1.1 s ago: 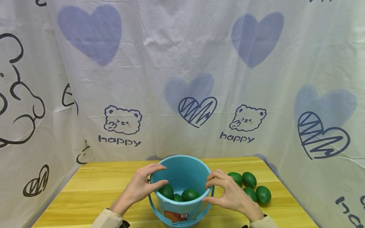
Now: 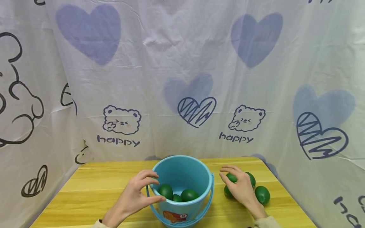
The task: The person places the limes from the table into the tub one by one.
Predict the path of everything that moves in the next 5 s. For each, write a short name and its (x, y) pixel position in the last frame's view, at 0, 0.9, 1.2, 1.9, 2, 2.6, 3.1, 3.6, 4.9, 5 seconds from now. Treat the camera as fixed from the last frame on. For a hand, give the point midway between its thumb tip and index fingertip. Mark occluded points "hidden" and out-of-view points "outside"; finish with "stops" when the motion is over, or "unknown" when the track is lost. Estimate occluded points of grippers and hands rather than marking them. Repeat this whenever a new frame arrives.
green lime: (262, 194) (262, 194) (262, 194) (262, 195) (262, 195) (270, 191) (277, 188) (278, 186) (243, 169) (239, 168)
right hand: (217, 169) (251, 172) (258, 177) (257, 189) (256, 189) (263, 180) (268, 176) (270, 174) (231, 161) (227, 161)

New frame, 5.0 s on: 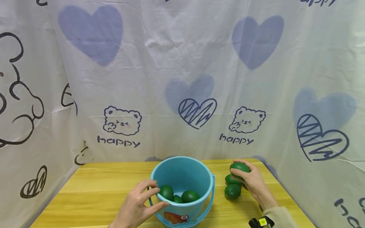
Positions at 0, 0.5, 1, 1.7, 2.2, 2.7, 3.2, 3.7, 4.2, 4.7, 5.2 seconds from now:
green lime: (240, 170) (219, 162) (209, 162) (200, 162) (179, 190) stops
right hand: (228, 162) (210, 159) (202, 159) (193, 159) (193, 158) (198, 159) (210, 162) (222, 165) (245, 171) (259, 187) (254, 193)

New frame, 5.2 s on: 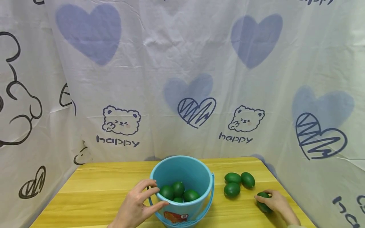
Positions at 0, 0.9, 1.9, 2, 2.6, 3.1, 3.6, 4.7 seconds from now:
green lime: (265, 202) (261, 179) (231, 169) (228, 168) (216, 161) (209, 162) (203, 163) (183, 192)
right hand: (253, 191) (247, 171) (221, 164) (219, 163) (208, 157) (200, 159) (196, 159) (195, 159)

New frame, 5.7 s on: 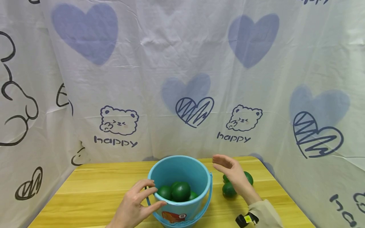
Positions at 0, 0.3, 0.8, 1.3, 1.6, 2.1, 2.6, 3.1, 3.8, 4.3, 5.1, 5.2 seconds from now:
green lime: (248, 178) (248, 178) (248, 178) (248, 178) (248, 178) (245, 179) (246, 178) (252, 176) (252, 172) (246, 166) (227, 160) (223, 161)
right hand: (210, 158) (217, 160) (228, 160) (239, 164) (242, 168) (241, 172) (241, 174) (246, 170) (242, 166) (235, 162) (217, 156) (213, 157)

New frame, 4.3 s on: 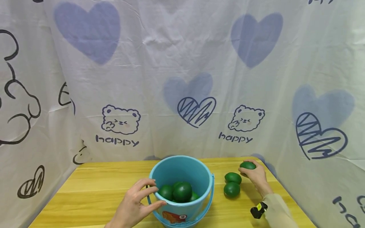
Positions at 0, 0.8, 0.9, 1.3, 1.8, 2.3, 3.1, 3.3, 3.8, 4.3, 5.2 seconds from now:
green lime: (248, 167) (229, 161) (226, 162) (217, 161) (210, 162) (201, 167) (194, 194) stops
right hand: (237, 162) (219, 157) (215, 157) (207, 156) (201, 158) (193, 162) (192, 162) (195, 161) (204, 161) (216, 163) (227, 180)

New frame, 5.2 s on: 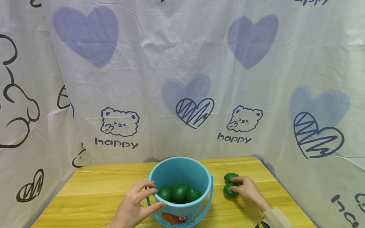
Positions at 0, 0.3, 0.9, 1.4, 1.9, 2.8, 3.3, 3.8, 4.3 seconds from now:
green lime: (230, 191) (230, 191) (231, 196) (232, 198) (237, 191) (238, 185) (237, 185) (234, 180) (227, 173)
right hand: (227, 180) (226, 182) (225, 187) (224, 188) (228, 184) (229, 178) (229, 177) (227, 173) (219, 164)

